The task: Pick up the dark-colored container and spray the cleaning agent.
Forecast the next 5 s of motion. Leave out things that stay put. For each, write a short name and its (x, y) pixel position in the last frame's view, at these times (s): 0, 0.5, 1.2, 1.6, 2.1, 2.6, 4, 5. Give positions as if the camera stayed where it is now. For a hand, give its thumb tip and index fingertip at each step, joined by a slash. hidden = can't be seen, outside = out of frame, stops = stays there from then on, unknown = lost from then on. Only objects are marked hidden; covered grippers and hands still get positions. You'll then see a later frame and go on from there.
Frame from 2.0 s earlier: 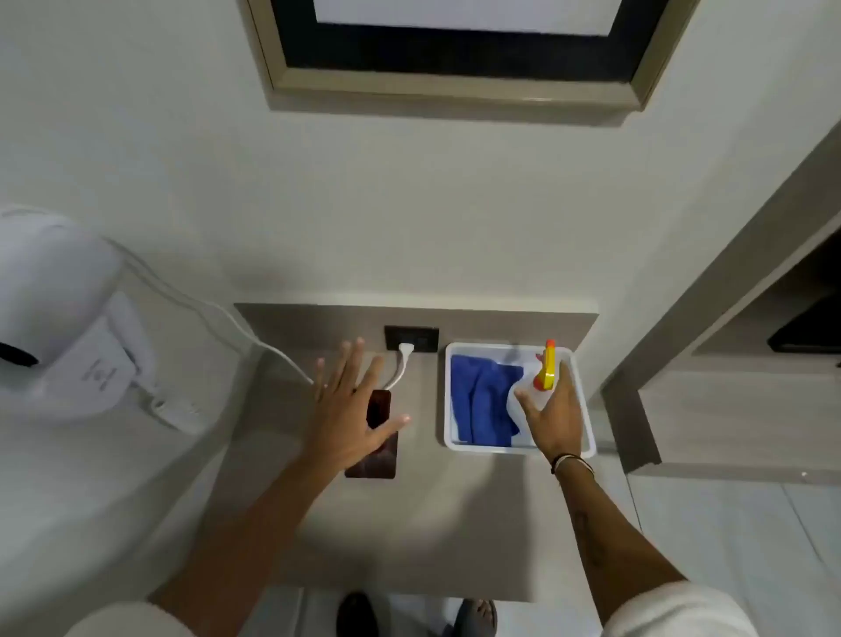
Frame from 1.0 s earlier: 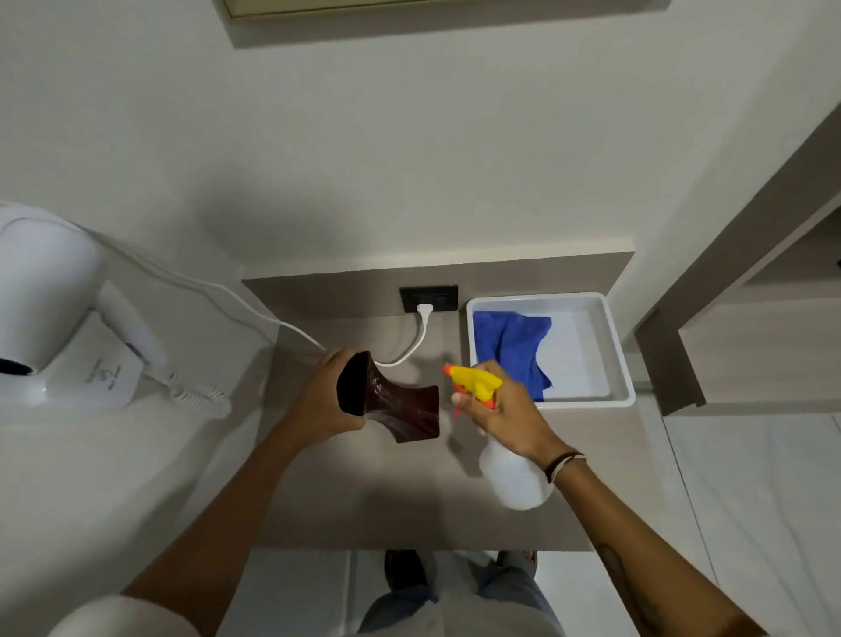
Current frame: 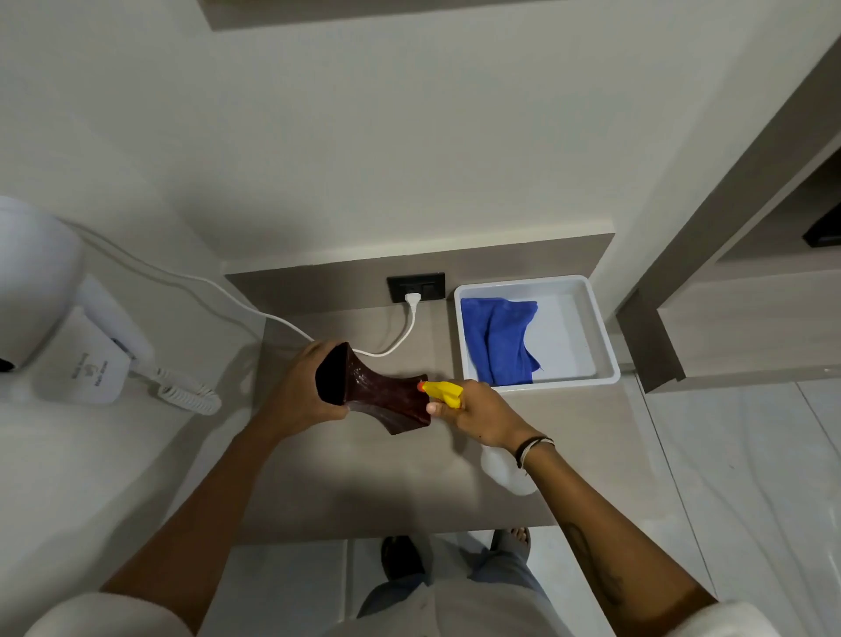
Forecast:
dark red vase: (374, 393) (360, 402) (366, 399) (378, 406) (374, 395) (379, 395) (379, 388) (391, 390)
white spray bottle with yellow trigger: (491, 447) (462, 440) (477, 448) (475, 451) (464, 445) (497, 454) (475, 445) (554, 325)
left hand: (348, 411)/(344, 347) (363, 383)/(337, 356) (325, 424)/(347, 345) (352, 420)/(348, 355) (369, 387)/(348, 369) (354, 379)/(340, 330) (376, 379)/(348, 353) (394, 419)/(377, 348)
right hand: (429, 405)/(426, 387) (391, 417)/(399, 400) (411, 418)/(420, 410) (409, 420)/(419, 414) (397, 420)/(405, 408) (428, 421)/(438, 409) (406, 423)/(418, 410) (545, 303)/(551, 285)

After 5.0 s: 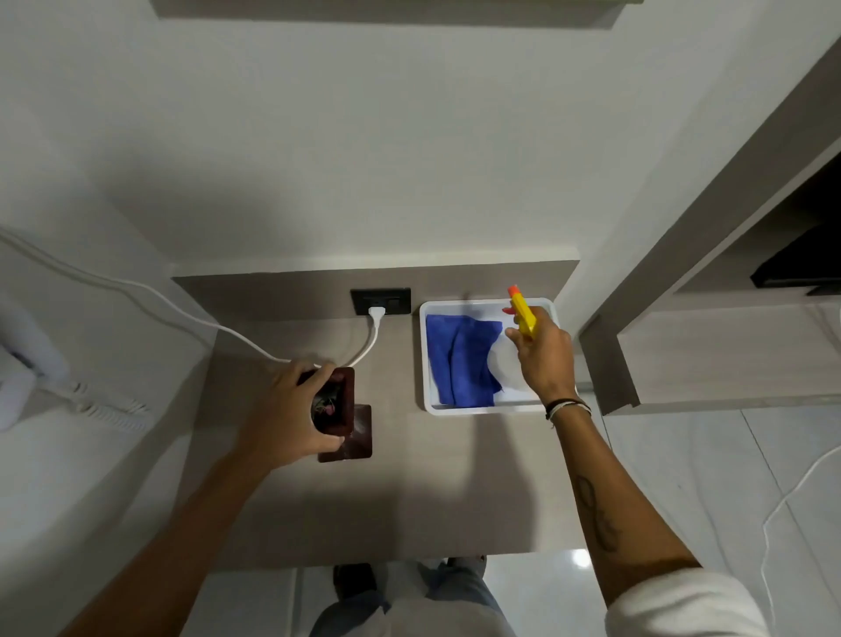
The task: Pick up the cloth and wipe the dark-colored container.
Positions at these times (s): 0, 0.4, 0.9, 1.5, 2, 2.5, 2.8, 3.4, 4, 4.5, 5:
dark red vase: (343, 414) (344, 412) (344, 412) (343, 411) (320, 424) (318, 442) (312, 430) (323, 440) (318, 433) (332, 432) (313, 428)
blue cloth: (461, 360) (461, 360) (461, 360) (460, 354) (422, 391) (290, 444) (356, 463) (297, 451) (375, 464) (297, 450) (355, 451)
left hand: (345, 445)/(332, 366) (347, 450)/(336, 372) (349, 447)/(338, 375) (356, 436)/(331, 371) (296, 452)/(291, 377) (286, 460)/(287, 399) (289, 462)/(293, 388) (283, 462)/(283, 394) (301, 437)/(272, 373) (284, 458)/(287, 399) (277, 467)/(279, 402)
right hand: (508, 328)/(515, 309) (525, 332)/(534, 305) (433, 351)/(441, 310) (443, 357)/(448, 324) (448, 384)/(431, 343) (299, 457)/(285, 399) (353, 479)/(352, 412) (299, 474)/(293, 407) (389, 449)/(401, 405) (292, 472)/(288, 403) (352, 461)/(346, 403)

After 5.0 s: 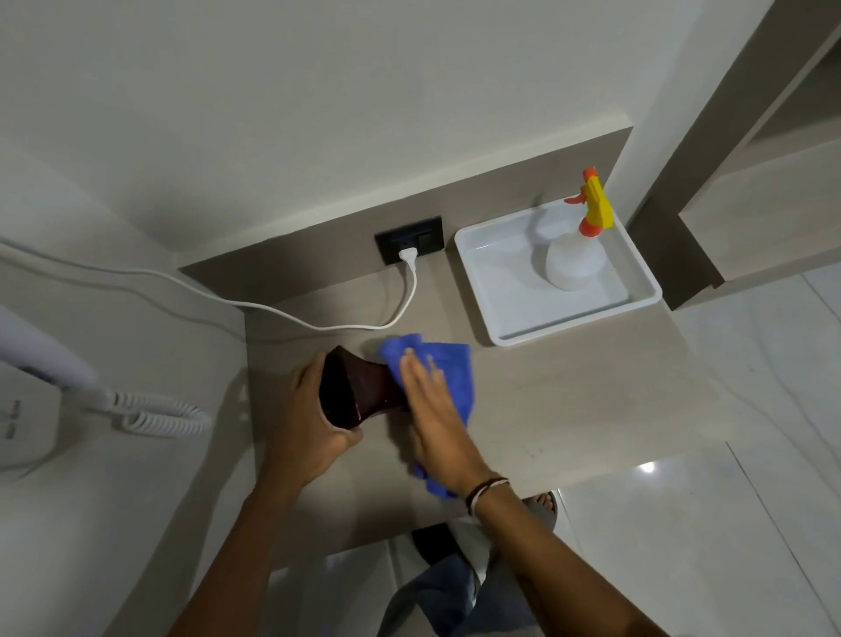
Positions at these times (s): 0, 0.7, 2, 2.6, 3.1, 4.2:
dark red vase: (382, 387) (390, 378) (388, 372) (407, 369) (386, 373) (401, 370)
blue cloth: (436, 401) (462, 404) (439, 388) (388, 395) (409, 382) (355, 392)
left hand: (357, 437)/(338, 370) (377, 401)/(347, 362) (376, 418)/(337, 351) (372, 405)/(341, 349) (368, 419)/(327, 357) (368, 411)/(312, 372)
right hand: (435, 412)/(412, 351) (476, 387)/(476, 345) (432, 395)/(424, 335) (395, 418)/(365, 349) (407, 404)/(388, 344) (370, 426)/(335, 355)

